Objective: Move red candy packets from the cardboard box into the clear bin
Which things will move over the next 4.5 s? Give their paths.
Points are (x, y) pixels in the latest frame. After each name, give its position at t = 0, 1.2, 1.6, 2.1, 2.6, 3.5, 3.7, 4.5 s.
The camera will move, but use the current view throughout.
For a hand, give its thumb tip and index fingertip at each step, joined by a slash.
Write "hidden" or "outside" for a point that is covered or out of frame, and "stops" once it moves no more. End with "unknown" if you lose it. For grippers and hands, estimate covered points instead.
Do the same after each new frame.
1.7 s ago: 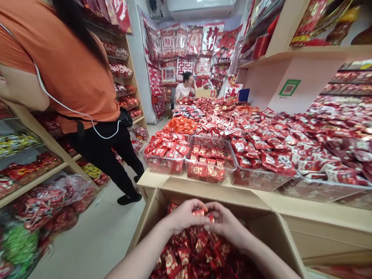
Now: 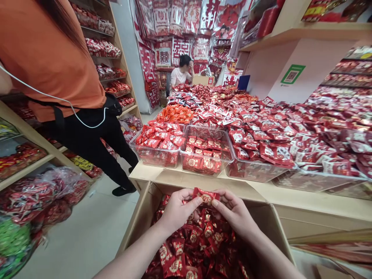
red candy packet: (206, 197) (198, 148) (198, 150) (202, 150) hidden hidden hidden hidden
red candy packet: hidden hidden hidden hidden (190, 203) (198, 205) (201, 203) (210, 143)
left hand: (204, 199)/(207, 199) (200, 202)/(201, 199) (201, 204)/(203, 203) (204, 203)/(205, 205) (188, 186)/(189, 184) (194, 190)/(196, 182) (195, 192)/(196, 181) (205, 209)/(210, 209)
right hand: (213, 203)/(212, 199) (191, 153)/(201, 150) (199, 154)/(203, 154) (202, 152)/(205, 152) (190, 217)/(189, 218) (205, 208)/(202, 197) (202, 208)/(202, 199) (210, 146)/(207, 147)

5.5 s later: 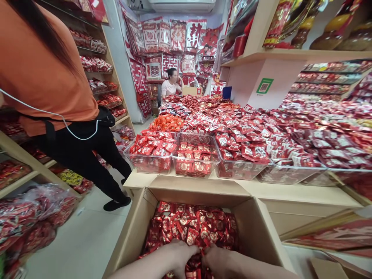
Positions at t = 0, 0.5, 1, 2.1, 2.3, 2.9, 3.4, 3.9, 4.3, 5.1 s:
handful of red candy packets: hidden hidden (194, 225) (198, 212) (197, 208) (193, 205) (188, 197) (187, 196) (187, 200) (183, 202)
red candy packet: hidden hidden hidden hidden hidden (212, 210) (206, 141) (204, 150) hidden hidden
red candy packet: hidden hidden hidden hidden hidden hidden hidden hidden (197, 189) (203, 148)
left hand: outside/(198, 252) outside/(197, 258) (194, 239)/(198, 219) (198, 211)/(203, 206) (200, 209)/(203, 202) (200, 211)/(200, 205) (194, 201)/(194, 199) (193, 201)/(192, 199) (196, 203)/(197, 197) (190, 198)/(189, 198)

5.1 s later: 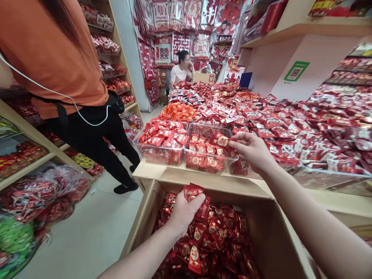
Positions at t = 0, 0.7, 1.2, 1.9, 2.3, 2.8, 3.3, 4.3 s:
handful of red candy packets: (196, 198) (195, 196) (195, 196) (197, 196) (197, 198) (192, 193) (197, 196) (207, 200)
red candy packet: (221, 140) (201, 151) hidden hidden hidden hidden hidden hidden
red candy packet: hidden hidden hidden (214, 196) (217, 199) (221, 136) (206, 147) hidden
left hand: (203, 195)/(201, 194) (206, 199)/(205, 197) (199, 189)/(200, 187) (208, 196)/(208, 190) (212, 202)/(210, 195) (204, 192)/(199, 191) (207, 197)/(203, 197) (214, 202)/(215, 203)
right hand: (227, 143)/(231, 141) (200, 157)/(200, 157) (210, 184)/(211, 181) (222, 205)/(214, 202) (220, 197)/(217, 199) (223, 135)/(219, 135) (207, 156)/(205, 153) (226, 198)/(224, 203)

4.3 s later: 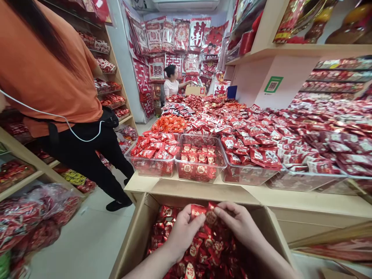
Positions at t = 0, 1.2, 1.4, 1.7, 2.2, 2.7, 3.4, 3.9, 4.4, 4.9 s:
handful of red candy packets: (198, 212) (195, 212) (195, 214) (193, 211) (190, 209) (185, 205) (183, 204) (183, 207) (184, 210) (180, 203)
red candy packet: (212, 215) (209, 214) (206, 186) (203, 157) (203, 159) hidden hidden hidden hidden hidden
red candy packet: hidden hidden hidden hidden hidden (198, 208) (197, 198) (197, 180) (202, 143) hidden
left hand: (204, 213)/(206, 214) (206, 216)/(200, 208) (205, 213)/(199, 207) (200, 210)/(196, 206) (198, 208)/(195, 205) (195, 204)/(191, 198) (195, 204)/(190, 197) (184, 199)/(185, 193) (187, 202)/(188, 196) (178, 192)/(182, 189)
right hand: (216, 209)/(216, 214) (207, 223)/(204, 219) (216, 203)/(213, 198) (203, 159)/(202, 159) (203, 166)/(205, 167) (200, 205)/(198, 202) (198, 202)/(197, 199) (199, 178)/(200, 172) (202, 144)/(206, 142) (192, 198)/(181, 200)

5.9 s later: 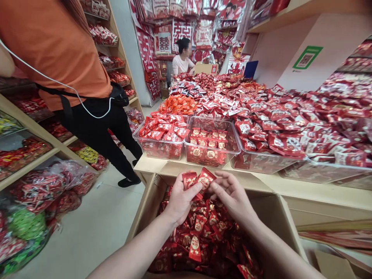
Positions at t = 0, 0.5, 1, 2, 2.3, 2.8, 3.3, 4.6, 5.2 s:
handful of red candy packets: (190, 182) (190, 187) (191, 188) (192, 187) (202, 184) (200, 184) (210, 123) hidden hidden
red candy packet: (206, 179) (219, 129) (193, 126) hidden hidden hidden hidden hidden hidden
left hand: (202, 184)/(195, 173) (197, 181)/(195, 178) (200, 185)/(197, 181) (183, 175)/(191, 167) (195, 179)/(199, 165) (195, 178)/(196, 167) (198, 184)/(197, 176) (204, 260)/(207, 226) (206, 257)/(205, 239)
right hand: (214, 185)/(213, 174) (216, 132)/(218, 127) (198, 128)/(192, 128) (203, 163)/(203, 163) (203, 197)/(201, 181) (208, 191)/(210, 184) (215, 121)/(209, 122) (228, 253)/(213, 226) (225, 248)/(218, 244)

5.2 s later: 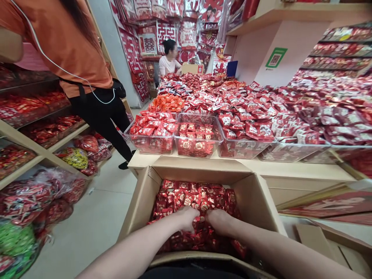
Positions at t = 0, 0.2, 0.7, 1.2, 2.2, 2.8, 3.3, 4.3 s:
handful of red candy packets: (199, 221) (202, 200) (205, 203) (201, 198) (201, 197) (201, 198) (202, 199) (201, 185)
left hand: (199, 236)/(199, 222) (201, 209)/(200, 200) (211, 201)/(208, 193) (198, 203)/(202, 189) (199, 200)/(205, 190) (197, 202)/(204, 192) (198, 203)/(204, 193) (201, 182)/(199, 181)
right hand: (216, 227)/(210, 226) (215, 211)/(212, 211) (207, 199)/(209, 195) (217, 199)/(210, 196) (204, 137)/(194, 132) (204, 136)/(192, 131) (202, 136)/(192, 131) (209, 180)/(210, 183)

